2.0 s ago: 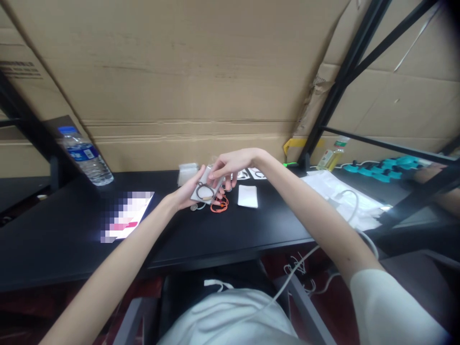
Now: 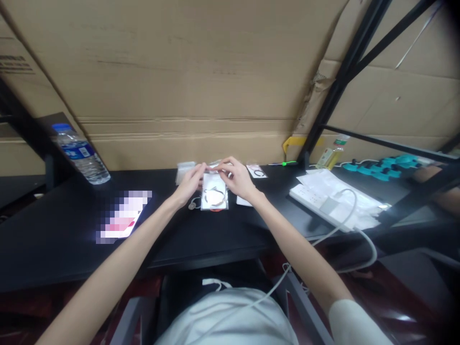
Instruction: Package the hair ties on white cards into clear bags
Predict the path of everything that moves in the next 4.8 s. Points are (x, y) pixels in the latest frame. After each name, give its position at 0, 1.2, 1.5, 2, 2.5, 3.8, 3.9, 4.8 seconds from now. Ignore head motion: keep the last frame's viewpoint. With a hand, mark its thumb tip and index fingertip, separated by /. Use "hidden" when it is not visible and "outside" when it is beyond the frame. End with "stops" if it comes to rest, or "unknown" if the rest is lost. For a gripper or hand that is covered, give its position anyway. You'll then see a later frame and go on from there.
clear bag with black hair tie on white card: (214, 192) (217, 191) (215, 196) (214, 195) (212, 188) (215, 170) stops
left hand: (206, 164)/(212, 171) (215, 176)/(212, 177) (216, 182)/(212, 182) (216, 183)/(212, 185) (210, 177)/(207, 177) (193, 170)/(190, 171) (193, 171)/(189, 173) (189, 184)/(180, 174)
right hand: (221, 172)/(213, 171) (219, 176)/(216, 175) (216, 181)/(218, 171) (221, 184)/(221, 177) (224, 187)/(224, 177) (219, 174)/(220, 168) stops

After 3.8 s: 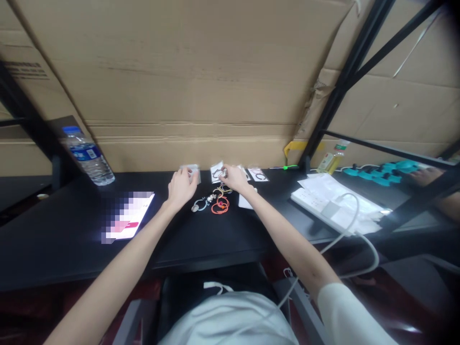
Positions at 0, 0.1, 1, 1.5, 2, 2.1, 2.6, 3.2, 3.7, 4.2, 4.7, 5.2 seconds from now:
clear plastic bag: hidden hidden (190, 175) (202, 172) (211, 174) (211, 173) (207, 176) stops
left hand: (197, 172)/(193, 174) (196, 174)/(193, 175) (192, 186)/(183, 176) (203, 180)/(198, 165) (201, 175)/(194, 158) (207, 177)/(201, 161) (210, 184)/(204, 165) (209, 185)/(208, 170) (212, 184)/(209, 171) (209, 183)/(207, 173) stops
right hand: (221, 177)/(222, 171) (222, 178)/(223, 171) (222, 175)/(223, 171) (221, 171)/(223, 157) (225, 171)/(227, 164) (224, 172)/(228, 165) (219, 173)/(212, 172) (214, 177)/(214, 176) (210, 177)/(208, 180) (209, 178)/(208, 180) (210, 177)/(209, 177) (226, 165)/(223, 162)

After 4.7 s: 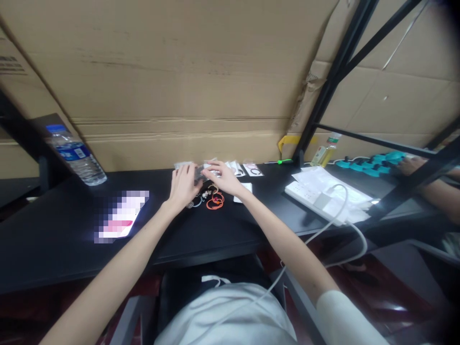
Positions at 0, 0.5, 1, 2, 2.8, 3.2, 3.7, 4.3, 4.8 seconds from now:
white card: hidden (243, 192) (244, 192) (240, 177) (220, 165) (220, 167) (221, 167) (222, 166) (217, 170)
left hand: (201, 178)/(200, 169) (204, 181)/(200, 169) (207, 183)/(202, 174) (204, 182)/(201, 171) (205, 183)/(200, 172) (205, 183)/(199, 171) (206, 184)/(202, 172) stops
right hand: (203, 173)/(202, 173) (219, 160)/(216, 158) (243, 191)/(241, 183) (240, 172)/(237, 170) (225, 162)/(226, 158) (225, 165)/(225, 155) (224, 164)/(225, 156) (224, 162)/(226, 159) (221, 167)/(223, 164)

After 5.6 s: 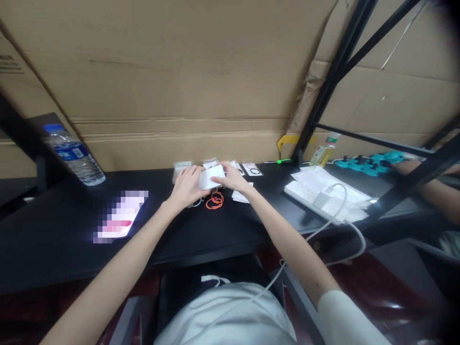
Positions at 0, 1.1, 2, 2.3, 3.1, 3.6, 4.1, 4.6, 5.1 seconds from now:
white card: (211, 177) (208, 178) (207, 179) (206, 180) (205, 179) (200, 173) (199, 174) (202, 177) (204, 180)
red-orange hair tie: (213, 203) (213, 203) (213, 203) (213, 203) (213, 203) (213, 203) (211, 188) (211, 175) (206, 181)
right hand: (212, 179)/(214, 169) (210, 177)/(212, 170) (207, 179)/(212, 174) (206, 180)/(211, 174) (214, 167)/(215, 168) (220, 202)/(220, 199) (217, 188)/(217, 188) (216, 171)/(217, 172) (210, 176)/(211, 176)

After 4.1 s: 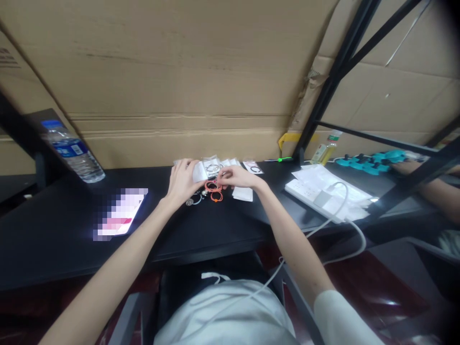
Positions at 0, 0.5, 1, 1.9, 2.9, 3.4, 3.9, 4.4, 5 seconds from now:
clear plastic bag: (201, 172) (203, 174) (205, 177) (209, 177) (207, 178) (203, 177) (203, 173) stops
white card: (200, 172) (202, 175) (205, 178) (208, 178) (206, 179) (202, 179) (202, 175) stops
red-orange hair tie: (212, 186) (212, 172) (206, 179) (215, 175) (211, 181) (208, 180) (208, 176) stops
left hand: (206, 179)/(200, 163) (208, 183)/(203, 168) (214, 186)/(209, 171) (213, 189)/(207, 171) (212, 174)/(206, 176) (198, 159)/(215, 177) (195, 156)/(217, 168) (199, 160)/(218, 172) (198, 159)/(220, 172)
right hand: (217, 186)/(217, 186) (216, 169)/(217, 170) (211, 174)/(212, 174) (219, 169)/(220, 169) (214, 173)/(215, 173) (210, 170)/(209, 170) (211, 166)/(208, 167) (212, 173)/(210, 172) (207, 172)/(205, 171)

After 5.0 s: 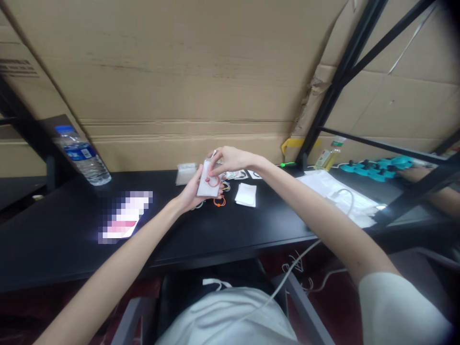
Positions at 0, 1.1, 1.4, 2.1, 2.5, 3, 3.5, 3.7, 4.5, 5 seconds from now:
clear plastic bag: (209, 178) (209, 177) (209, 177) (213, 179) (213, 188) (211, 187) (211, 190) (210, 189) (203, 175) (227, 160)
white card: (208, 180) (209, 179) (209, 179) (213, 181) (213, 189) (211, 188) (211, 191) (210, 190) (203, 176) (227, 160)
red-orange hair tie: (213, 181) (211, 183) (212, 187) (215, 187) (216, 194) (212, 192) (212, 194) (211, 192) (206, 179) (229, 163)
left hand: (203, 164)/(224, 177) (201, 163)/(222, 171) (202, 163)/(222, 169) (213, 169)/(220, 176) (207, 170)/(206, 168) (207, 169)/(205, 170) (212, 177)/(206, 173) (211, 178)/(206, 174) (203, 166)/(196, 165) (186, 168)/(178, 168)
right hand: (211, 177)/(209, 176) (206, 170)/(212, 171) (207, 175)/(214, 177) (220, 166)/(215, 158) (218, 174)/(216, 168) (218, 170)/(217, 174) (214, 179)/(217, 175) (214, 178)/(216, 174) (213, 175)/(216, 175) (233, 164)/(234, 165)

